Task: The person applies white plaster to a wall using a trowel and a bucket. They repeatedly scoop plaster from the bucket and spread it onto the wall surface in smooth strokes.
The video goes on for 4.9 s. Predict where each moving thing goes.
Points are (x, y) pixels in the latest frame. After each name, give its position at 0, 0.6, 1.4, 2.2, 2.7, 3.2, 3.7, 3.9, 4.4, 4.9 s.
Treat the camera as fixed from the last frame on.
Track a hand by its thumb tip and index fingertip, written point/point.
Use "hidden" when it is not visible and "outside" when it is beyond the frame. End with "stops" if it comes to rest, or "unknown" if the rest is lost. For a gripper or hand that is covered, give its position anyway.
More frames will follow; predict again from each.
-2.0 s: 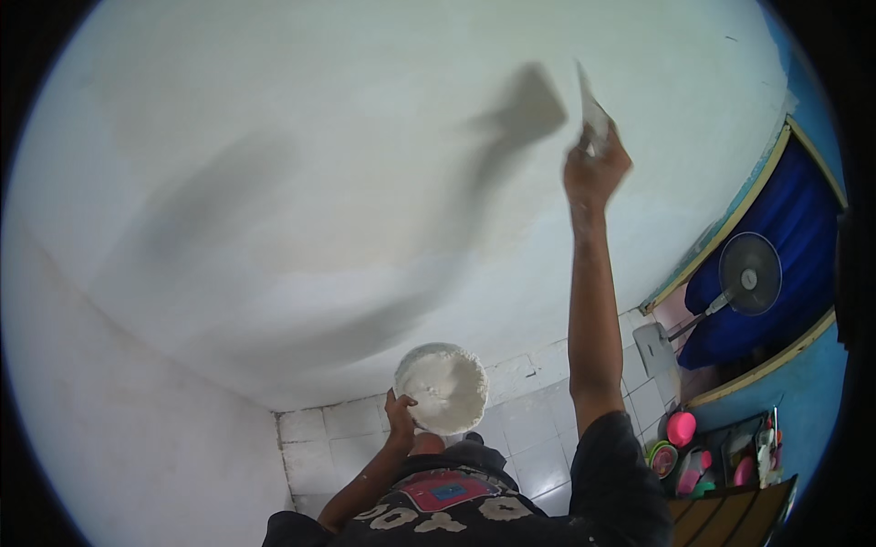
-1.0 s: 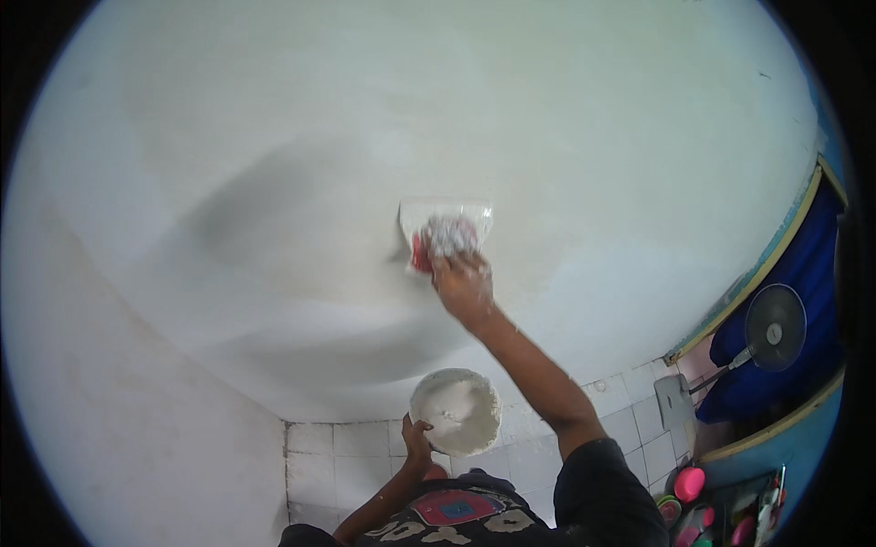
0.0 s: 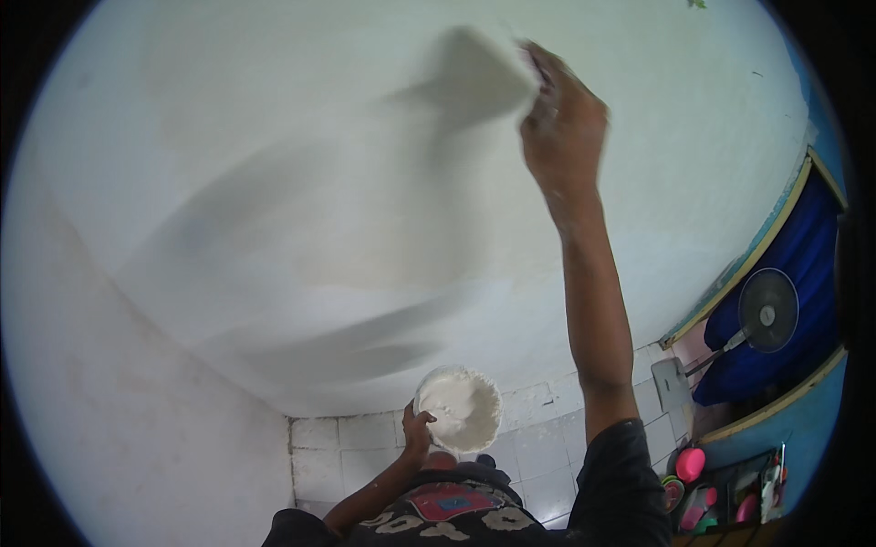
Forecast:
plaster-covered red trowel: (531, 66) (421, 213) (554, 105) (430, 231) (458, 76) (383, 316) (591, 236) (589, 281) (437, 414) (429, 412)
white plaster bucket: (457, 409) (451, 414) (471, 418) (463, 425) (441, 415) (439, 419) (456, 417) (455, 406) (455, 394) (449, 397)
left hand: (430, 418)/(422, 398) (422, 429)/(414, 407) (445, 432)/(434, 411) (438, 438)/(427, 418) (411, 428)/(407, 404) (408, 428)/(404, 407) (422, 430)/(421, 410) (421, 422)/(420, 401) (421, 415)/(415, 390) (416, 421)/(409, 395)
right hand: (542, 90)/(529, 45) (441, 231)/(427, 206) (567, 120)/(561, 89) (442, 246)/(459, 226) (489, 118)/(473, 74) (405, 344)/(388, 315) (594, 249)/(596, 241) (595, 302)/(596, 281) (453, 421)/(444, 401) (453, 420)/(439, 397)

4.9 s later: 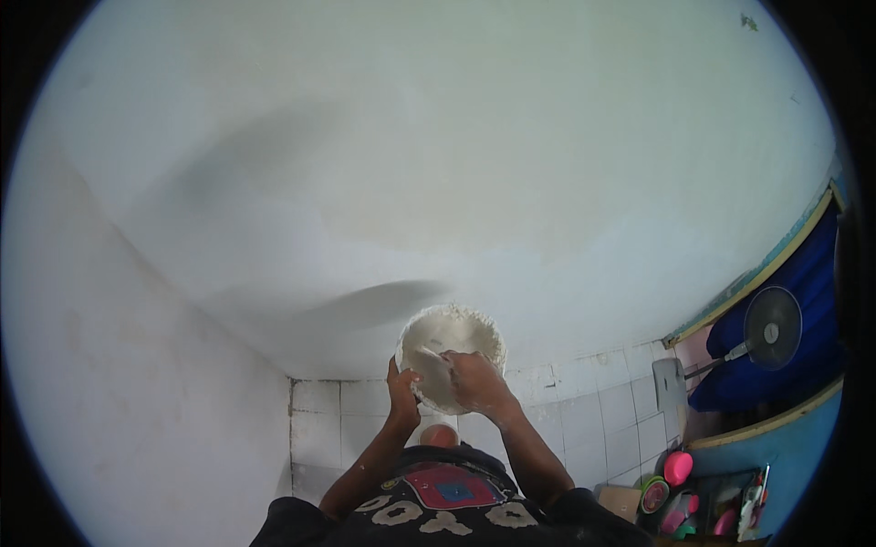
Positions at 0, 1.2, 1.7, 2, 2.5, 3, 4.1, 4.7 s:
plaster-covered red trowel: (431, 368) (489, 80) (642, 103) (468, 68) (472, 143) (571, 50) (438, 250) (621, 182)
white plaster bucket: (450, 356) (450, 364) (442, 376) (439, 380) (437, 381) (441, 386) (433, 358) (428, 361)
left hand: (415, 377)/(409, 350) (414, 377)/(405, 351) (408, 389)/(404, 364) (406, 394)/(402, 375) (407, 393)/(401, 369) (411, 394)/(405, 373) (402, 381)/(397, 357) (398, 387)/(389, 364)
right hand: (455, 378)/(442, 354) (502, 102)/(501, 81) (647, 119)/(651, 103) (470, 112)/(457, 56) (486, 156)/(487, 138) (578, 75)/(579, 41) (436, 278)/(429, 250) (621, 200)/(619, 188)

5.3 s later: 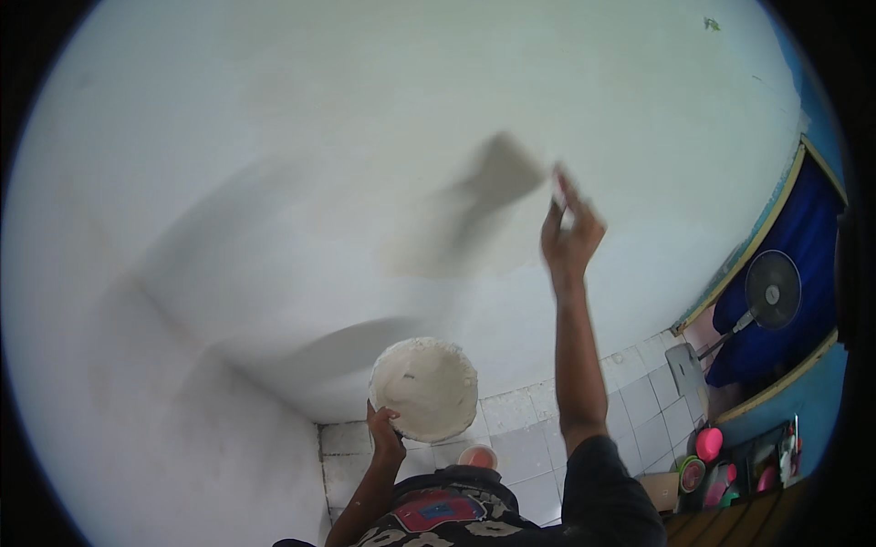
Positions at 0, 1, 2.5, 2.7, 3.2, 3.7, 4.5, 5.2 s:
plaster-covered red trowel: (557, 181) (402, 395) outside (296, 89) (319, 260) (341, 94) (376, 251) (376, 296)
white plaster bucket: (423, 388) (421, 390) (387, 394) (387, 396) (395, 396) stops
left hand: (393, 414)/(386, 392) (394, 415)/(385, 394) (358, 407)/(355, 388) (359, 408)/(359, 390) (369, 412)/(366, 396) (367, 407)/(364, 391) (369, 408)/(366, 393) (374, 409)/(371, 395)
right hand: (562, 194)/(557, 165) (424, 401)/(414, 388) (440, 3)/outside (324, 125)/(319, 116) (334, 267)/(330, 258) (365, 116)/(354, 102) (388, 264)/(399, 244) (383, 323)/(370, 304)

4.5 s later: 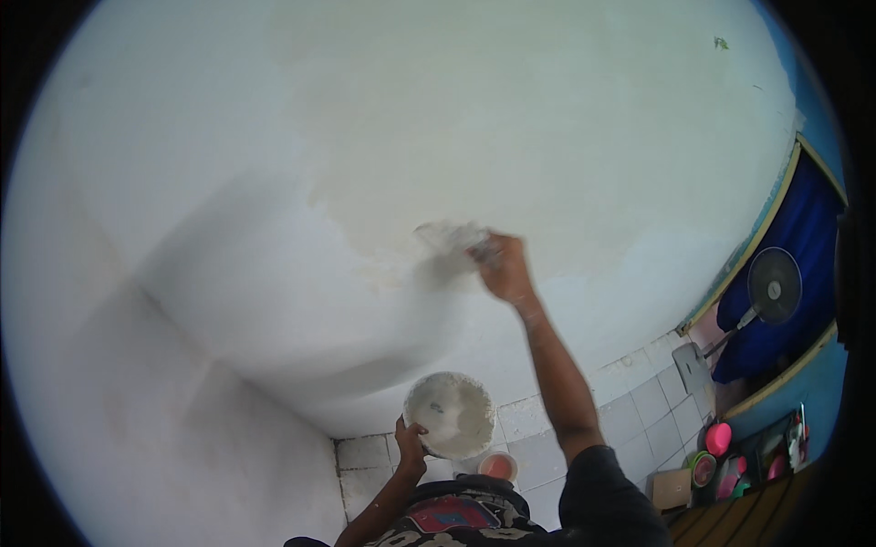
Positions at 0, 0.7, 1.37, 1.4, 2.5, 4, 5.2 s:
plaster-covered red trowel: (452, 239) (441, 296) (510, 218) (507, 211) (581, 222) (380, 288) (420, 275)
right hand: (469, 255)/(479, 232) (449, 328)/(435, 306) (496, 246)/(498, 220) (502, 238)/(506, 206) (582, 228)/(584, 222) (391, 301)/(386, 288) (433, 315)/(426, 271)

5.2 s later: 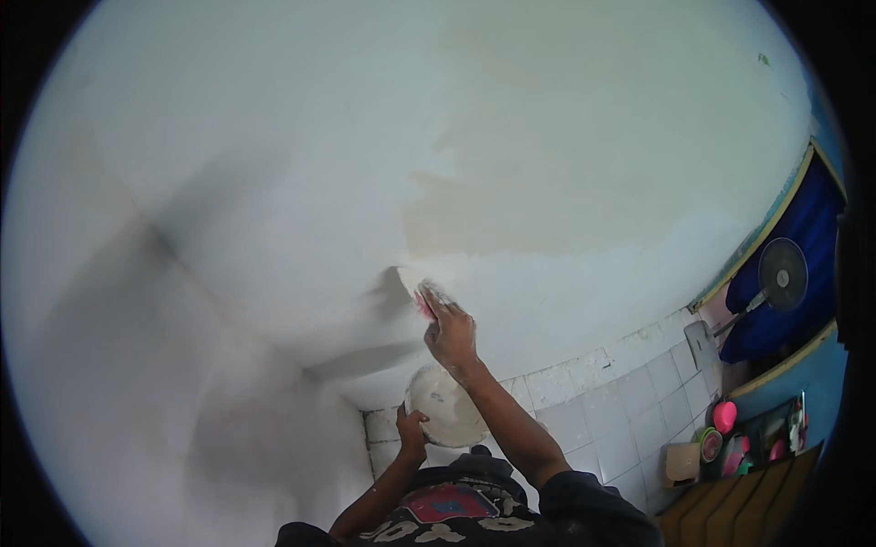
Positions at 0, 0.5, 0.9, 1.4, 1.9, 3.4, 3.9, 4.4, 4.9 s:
plaster-covered red trowel: (420, 289) (513, 235) (442, 254) (411, 222) (406, 322) (404, 215) (430, 287) (487, 300) (476, 363)
white plaster bucket: (445, 403) (452, 406) (448, 407) (450, 406) (445, 407) (447, 408) (429, 405) (451, 402) (467, 379)
left hand: (424, 420)/(413, 401) (428, 419)/(419, 400) (426, 419)/(418, 402) (427, 419)/(419, 401) (425, 420)/(416, 401) (423, 423)/(415, 404) (405, 418)/(401, 403) (428, 416)/(425, 402) (445, 401)/(439, 383)
right hand: (434, 323)/(425, 286) (522, 252)/(520, 242) (445, 287)/(435, 252) (431, 262)/(410, 217) (423, 346)/(409, 320) (413, 253)/(391, 212) (449, 316)/(432, 283) (492, 322)/(478, 300) (495, 374)/(486, 355)

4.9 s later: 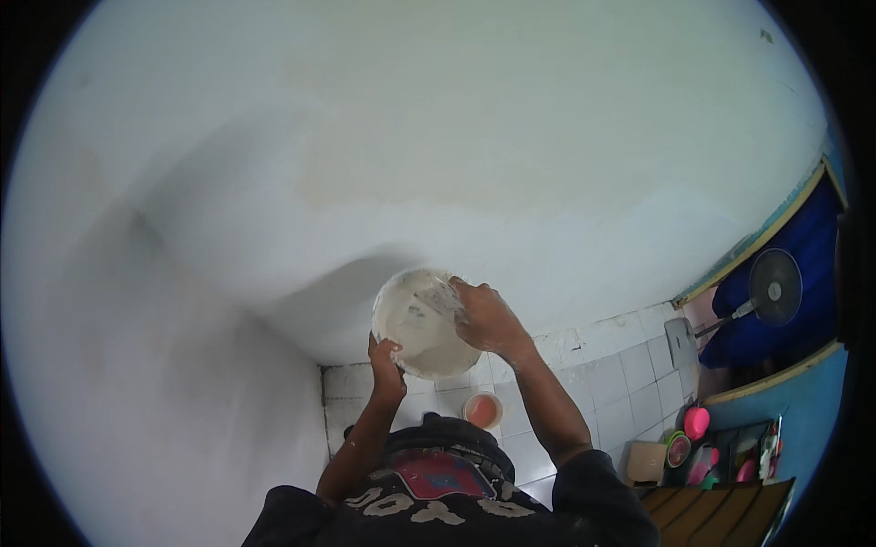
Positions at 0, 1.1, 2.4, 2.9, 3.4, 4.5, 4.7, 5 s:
plaster-covered red trowel: (438, 297) (436, 282) (415, 42) (382, 61) outside outside outside (366, 159)
white plaster bucket: (426, 323) (412, 315) (406, 315) (405, 317) (403, 320) (404, 327) stops
left hand: (394, 346)/(390, 324) (376, 347)/(366, 317) (363, 335)/(359, 309) (366, 344)/(361, 319) (366, 345)/(361, 320) (371, 348)/(366, 324) stops
right hand: (462, 314)/(453, 288) (442, 306)/(426, 275) (418, 91)/(396, 28) (411, 73)/(408, 55) outside outside outside (381, 188)/(363, 150)

